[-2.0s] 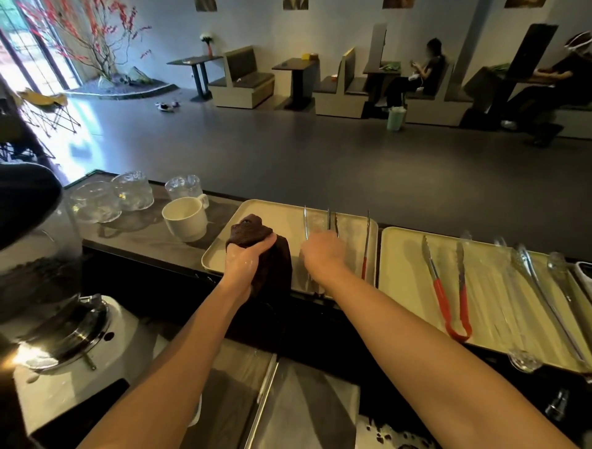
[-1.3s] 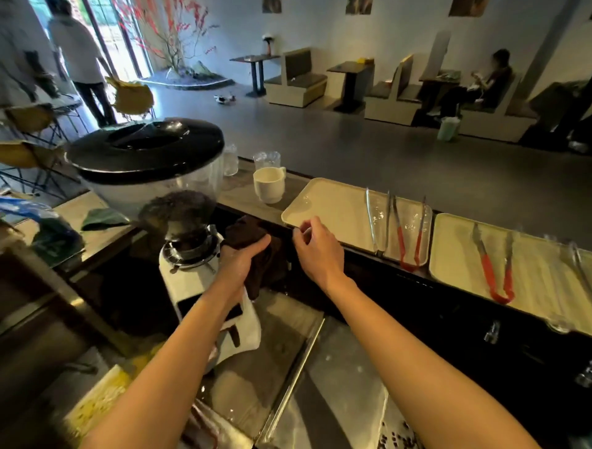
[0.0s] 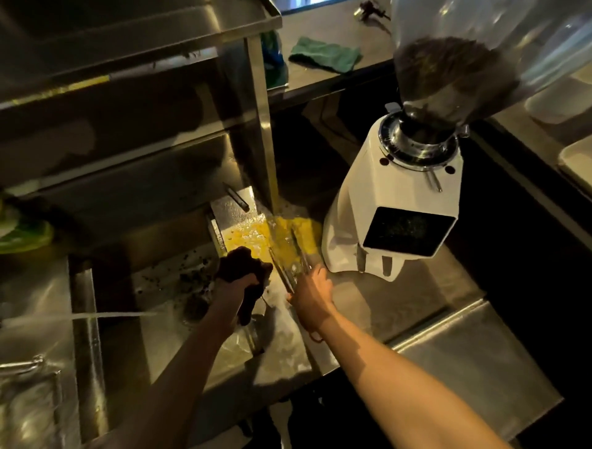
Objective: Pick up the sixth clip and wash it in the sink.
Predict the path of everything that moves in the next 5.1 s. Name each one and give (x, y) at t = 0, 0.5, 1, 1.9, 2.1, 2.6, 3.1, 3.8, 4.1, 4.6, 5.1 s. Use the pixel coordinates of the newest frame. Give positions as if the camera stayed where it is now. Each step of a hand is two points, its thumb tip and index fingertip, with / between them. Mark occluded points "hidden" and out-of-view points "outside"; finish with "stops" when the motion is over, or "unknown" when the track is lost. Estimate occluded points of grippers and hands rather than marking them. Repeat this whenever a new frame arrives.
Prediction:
dark brown cloth: (244, 274) (246, 277) (234, 281) (81, 333) (83, 331) (84, 317) (84, 312) (79, 326) (85, 327) (99, 314) (98, 310)
red-handled steel tongs: (298, 278) (297, 271) (289, 267) (139, 320) (137, 318) (137, 318) (135, 315) (134, 312) (130, 320) (126, 315) (137, 314)
left hand: (257, 281)/(256, 270) (260, 284)/(256, 272) (247, 285)/(245, 271) (81, 313)/(87, 310) (72, 312)/(89, 309) (93, 303)/(99, 302) (86, 302)/(90, 298) (92, 329)/(85, 324) (91, 320)/(87, 314) (98, 310)/(98, 316) (110, 308)/(93, 287)
right hand: (290, 289)/(301, 278) (291, 284)/(293, 274) (287, 280)/(290, 282) (143, 335)/(160, 337) (139, 329)/(156, 340) (128, 325)/(153, 341) (128, 322)/(156, 332) (140, 319)/(159, 329) (130, 325)/(157, 338) (134, 315)/(157, 330) (145, 312)/(165, 329)

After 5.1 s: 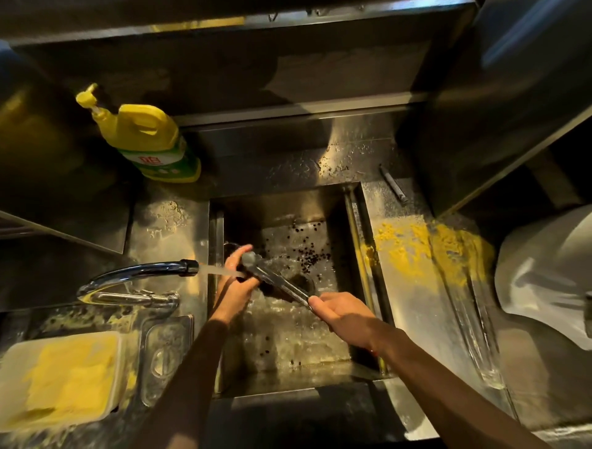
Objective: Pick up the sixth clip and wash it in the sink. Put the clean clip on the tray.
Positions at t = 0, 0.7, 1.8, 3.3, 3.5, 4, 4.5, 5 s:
dark brown cloth: (252, 273) (253, 278) (241, 257) (330, 278) (358, 268) (442, 268) outside outside
red-handled steel tongs: (296, 293) (292, 297) (287, 282) (370, 239) (404, 235) (532, 266) outside outside
left hand: (265, 275)/(248, 246) (251, 273)/(252, 268) (249, 257)/(248, 260) (348, 256)/(336, 244) (379, 252)/(365, 235) (476, 272)/(454, 243) outside outside
right hand: (309, 295)/(321, 320) (299, 300)/(319, 322) (297, 287)/(309, 315) (391, 270)/(384, 271) (429, 267)/(421, 274) (546, 307)/(515, 311) outside outside

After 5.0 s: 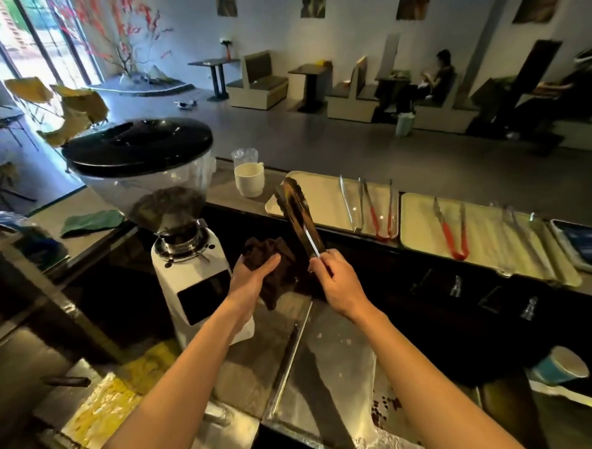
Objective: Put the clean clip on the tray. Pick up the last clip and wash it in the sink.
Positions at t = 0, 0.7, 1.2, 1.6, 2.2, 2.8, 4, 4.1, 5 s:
dark brown cloth: (270, 265) (297, 192) (292, 194) (289, 194) (208, 260) (83, 438) outside outside outside
red-handled steel tongs: (310, 241) (334, 189) (323, 199) (322, 198) (319, 201) (319, 201) hidden hidden hidden
clear plastic tongs: hidden hidden hidden hidden hidden hidden (154, 402) (129, 416) outside
left hand: (281, 254)/(270, 246) (304, 180)/(296, 174) (297, 181)/(289, 177) (294, 181)/(285, 177) (215, 242)/(205, 234) (89, 414)/(83, 412) outside outside outside
right hand: (312, 259)/(308, 271) (327, 176)/(333, 195) (316, 189)/(321, 197) (307, 182)/(322, 182) (233, 235)/(241, 238) (123, 387)/(132, 373) (144, 418)/(149, 405) (126, 439)/(133, 433) outside

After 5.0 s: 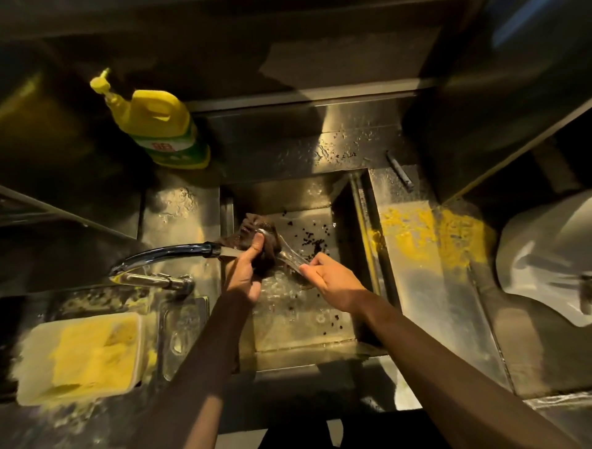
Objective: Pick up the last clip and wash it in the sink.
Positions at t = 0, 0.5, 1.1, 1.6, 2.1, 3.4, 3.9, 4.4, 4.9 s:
dark brown cloth: (254, 243) (248, 264) (240, 271) (230, 269) (225, 261) (220, 262) (270, 258) (356, 257) outside
clear plastic tongs: (296, 261) (287, 270) (290, 275) (316, 260) (276, 288) (302, 263) (332, 254) (419, 239) outside
left hand: (269, 233)/(272, 240) (256, 249)/(259, 254) (265, 257)/(261, 265) (235, 260)/(238, 256) (246, 259)/(248, 265) (239, 256)/(234, 252) (291, 256)/(289, 256) (390, 260)/(375, 239) outside
right hand: (301, 266)/(311, 276) (289, 278)/(304, 299) (290, 284)/(311, 297) (320, 267)/(328, 286) (273, 290)/(291, 310) (305, 267)/(328, 288) (323, 261)/(339, 281) (424, 260)/(420, 265) outside

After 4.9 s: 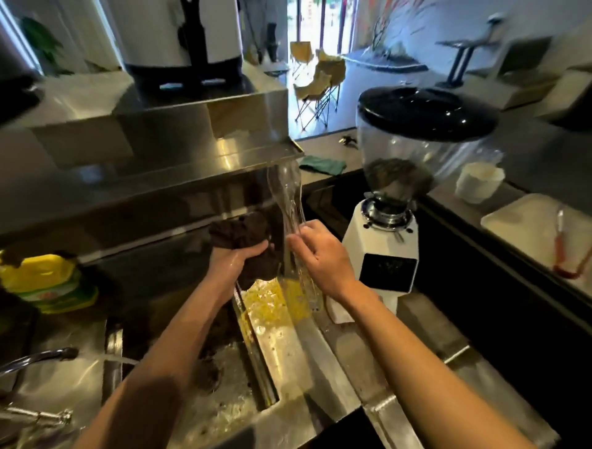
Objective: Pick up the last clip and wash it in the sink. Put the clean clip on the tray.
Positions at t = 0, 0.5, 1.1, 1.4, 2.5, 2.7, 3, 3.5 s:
dark brown cloth: (246, 243) (362, 230) (477, 248) (494, 236) (476, 230) (471, 230) (464, 231) (431, 246)
clear plastic tongs: (296, 231) (429, 222) (571, 259) (572, 237) (513, 230) (514, 228) (519, 224) (519, 224)
left hand: (270, 247)/(264, 235) (386, 240)/(376, 219) (515, 260)/(501, 248) (522, 253)/(518, 240) (493, 242)/(482, 230) (492, 241)/(477, 230) (484, 243)/(480, 232) (449, 255)/(447, 244)
right hand: (290, 235)/(292, 249) (423, 219)/(415, 240) (575, 243)/(571, 273) (579, 210)/(576, 237) (512, 198)/(527, 211) (517, 193)/(541, 204) (504, 211)/(527, 209) (476, 217)/(477, 236)

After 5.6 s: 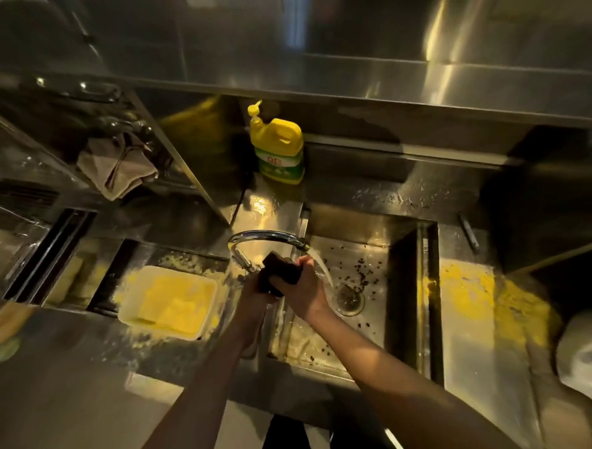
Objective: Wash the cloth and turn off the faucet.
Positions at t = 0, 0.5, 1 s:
dark brown cloth: (279, 272) (271, 234) (263, 236)
left hand: (281, 296)/(281, 281) (232, 250)/(234, 238) (229, 249)/(237, 250)
right hand: (269, 277)/(289, 266) (267, 247)/(279, 237) (260, 250)/(265, 243)

